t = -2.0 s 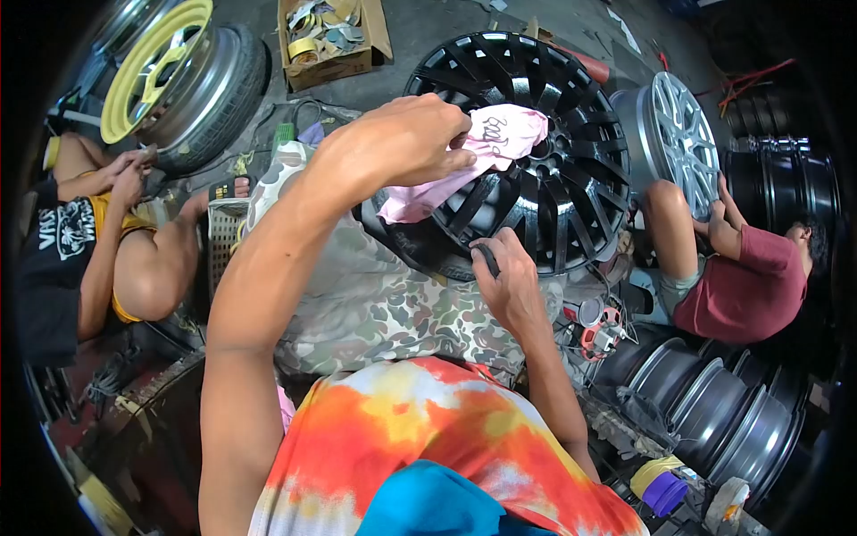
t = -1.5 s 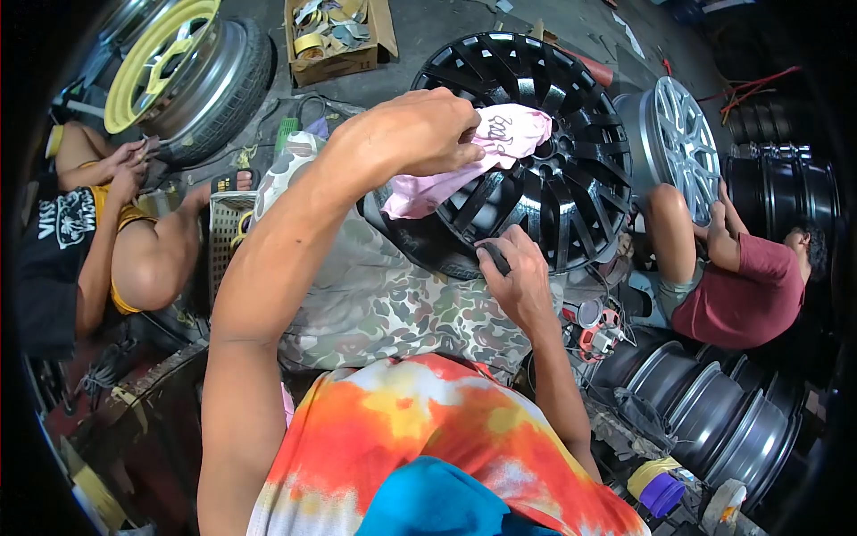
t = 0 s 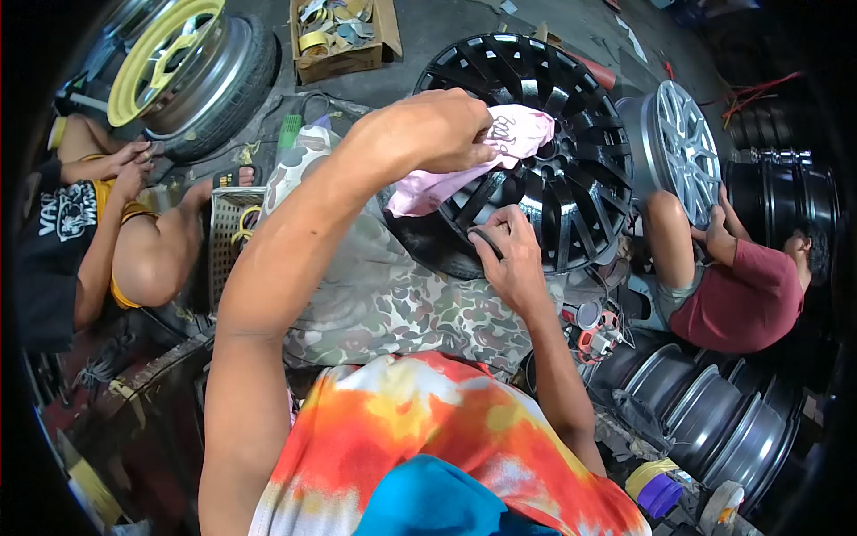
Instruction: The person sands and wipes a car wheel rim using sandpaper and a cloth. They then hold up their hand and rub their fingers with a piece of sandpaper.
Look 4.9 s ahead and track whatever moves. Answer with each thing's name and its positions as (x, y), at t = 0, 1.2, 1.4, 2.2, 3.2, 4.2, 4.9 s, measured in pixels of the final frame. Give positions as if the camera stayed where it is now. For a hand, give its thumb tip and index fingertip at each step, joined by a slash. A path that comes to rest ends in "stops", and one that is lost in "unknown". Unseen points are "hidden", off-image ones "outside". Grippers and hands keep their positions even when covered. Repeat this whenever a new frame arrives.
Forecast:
folded black and yellow sandpaper: (487, 243) (492, 245) (497, 249) (653, 291) (491, 250) (743, 199) (657, 205)
left hand: (489, 152)/(474, 133) (479, 149)/(463, 132) (480, 151)/(463, 133) (503, 162)/(484, 141) (489, 159)/(474, 141) outside outside
right hand: (475, 236)/(480, 227) (496, 252)/(493, 242) (486, 256)/(487, 246) (646, 268)/(643, 257) (480, 251)/(487, 244) (760, 203)/(751, 161) (662, 202)/(651, 178)

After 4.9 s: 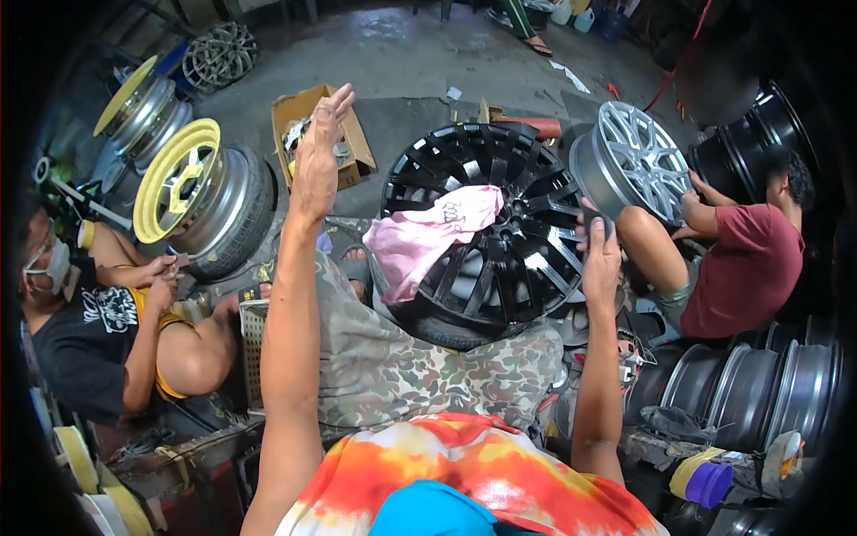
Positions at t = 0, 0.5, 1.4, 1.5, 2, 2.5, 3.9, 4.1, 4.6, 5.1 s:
folded black and yellow sandpaper: (595, 222) (466, 316) (458, 304) (455, 305) (459, 305) (456, 310) (532, 295) (615, 282) (713, 299) (702, 307)
left hand: (315, 103)/(345, 86) (407, 133)/(413, 136) (428, 166)/(414, 173) (433, 173)/(419, 175) (436, 186)/(419, 187) (435, 193)/(421, 192) (409, 183)/(403, 183) (284, 128)/(306, 135) (159, 162)/(195, 157) (164, 149)/(182, 153)
right hand: (596, 217)/(583, 202) (461, 318)/(466, 310) (455, 308)/(461, 306) (450, 307)/(457, 305) (454, 307)/(465, 303) (448, 310)/(456, 310) (525, 292)/(534, 291) (607, 274)/(607, 266) (709, 290)/(706, 293) (697, 300)/(698, 299)

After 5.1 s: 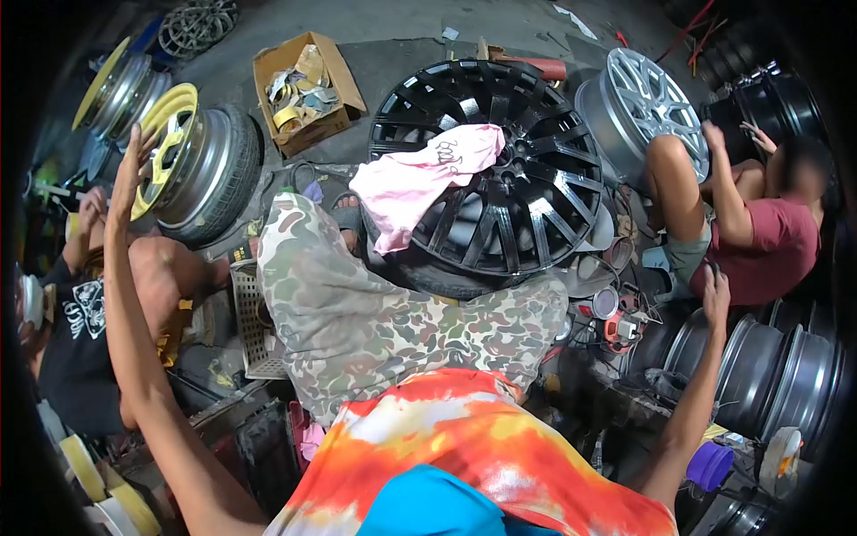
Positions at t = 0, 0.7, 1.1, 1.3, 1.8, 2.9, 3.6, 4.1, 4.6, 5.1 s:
folded black and yellow sandpaper: (714, 272) (688, 244) (546, 221) (475, 352) (409, 401) (473, 365) (428, 353) (417, 338) (426, 316) (436, 319)
right hand: (709, 264)/(709, 262) (687, 241)/(684, 239) (521, 228)/(521, 187) (405, 350)/(400, 293) (368, 383)/(333, 348) (395, 336)/(413, 315) (403, 343)/(369, 298) (395, 330)/(377, 298) (408, 306)/(382, 261) (414, 313)/(405, 277)

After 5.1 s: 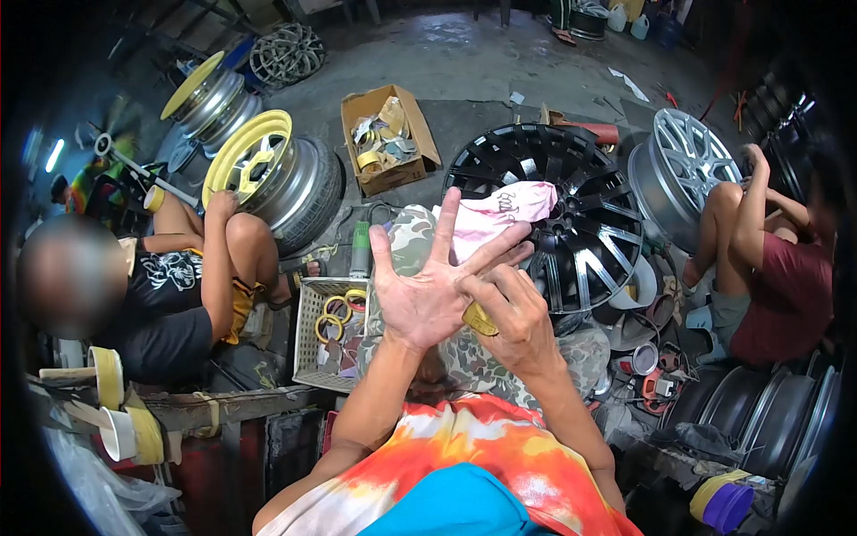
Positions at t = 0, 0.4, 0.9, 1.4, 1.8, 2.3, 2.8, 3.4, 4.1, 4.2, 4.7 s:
folded black and yellow sandpaper: (481, 319) (515, 320) (539, 325) (554, 330) (539, 321) hidden hidden (535, 338) (529, 343) stops
right hand: (464, 316)/(461, 278) (483, 308)/(486, 288) (509, 333)/(504, 306) (537, 323)/(558, 324) (505, 313)/(512, 292) (485, 325)/(475, 287) (483, 330)/(478, 301) (493, 343)/(505, 317) (495, 344)/(492, 336) (495, 346)/(491, 339) (493, 342)/(486, 341)

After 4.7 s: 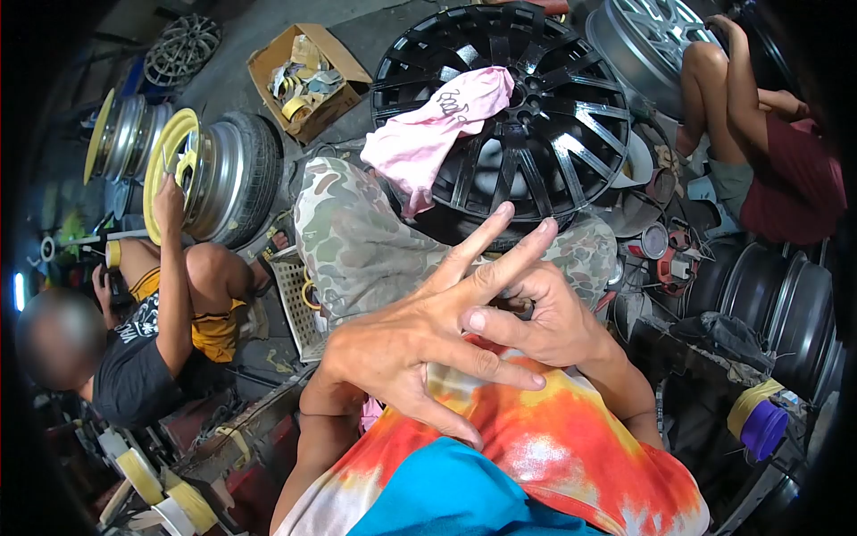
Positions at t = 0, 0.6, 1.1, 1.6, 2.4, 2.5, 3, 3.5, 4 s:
folded black and yellow sandpaper: (516, 307) (499, 285) hidden hidden hidden hidden (499, 282) (487, 277) hidden
left hand: (476, 438)/(537, 376) (267, 270)/(412, 131) (275, 226)/(401, 129) (294, 212)/(415, 134) (289, 226)/(414, 133) (292, 224)/(414, 132) (271, 207)/(382, 109) (290, 190)/(415, 98) (277, 210)/(412, 99)
right hand: (468, 314)/(461, 307) (456, 296)/(457, 274) (454, 283)/(421, 241) (457, 290)/(431, 253) (458, 279)/(428, 240) (458, 278)/(433, 243) (459, 276)/(481, 261) (464, 273)/(450, 230) (458, 267)/(439, 227)

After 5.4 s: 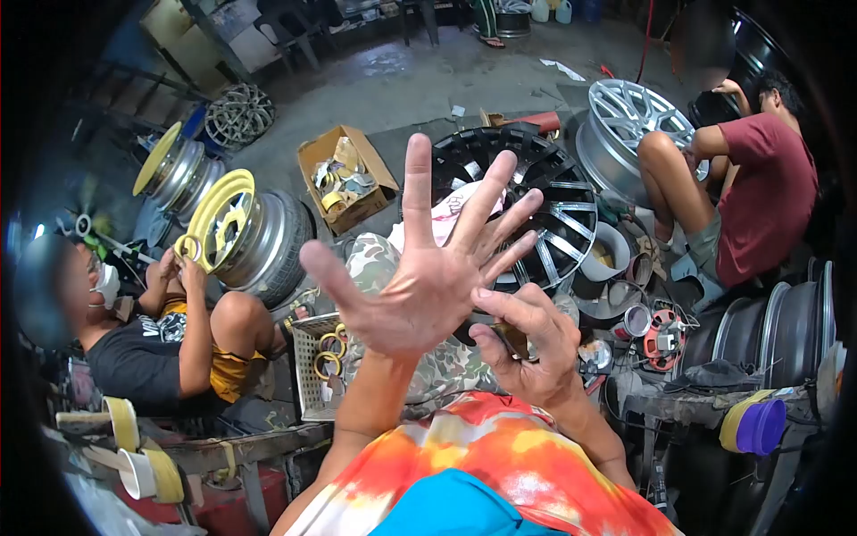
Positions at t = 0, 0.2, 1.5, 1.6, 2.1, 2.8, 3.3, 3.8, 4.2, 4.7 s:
folded black and yellow sandpaper: (516, 340) (497, 344) (450, 278) (452, 279) (455, 280) (455, 277) (454, 278) (452, 278) (455, 275) (462, 270)
left hand: (284, 260)/(421, 130) (320, 244)/(434, 153) (367, 224)/(427, 191) (368, 224)/(428, 190) (363, 225)/(428, 184) (364, 221)/(434, 180) unknown
right hand: (472, 324)/(480, 294) (466, 334)/(471, 291) (436, 278)/(433, 251) (438, 280)/(436, 253) (446, 285)/(433, 245) (443, 285)/(438, 235) (445, 286)/(440, 246) (443, 282)/(442, 256) (442, 281)/(440, 243) (443, 271)/(449, 232)

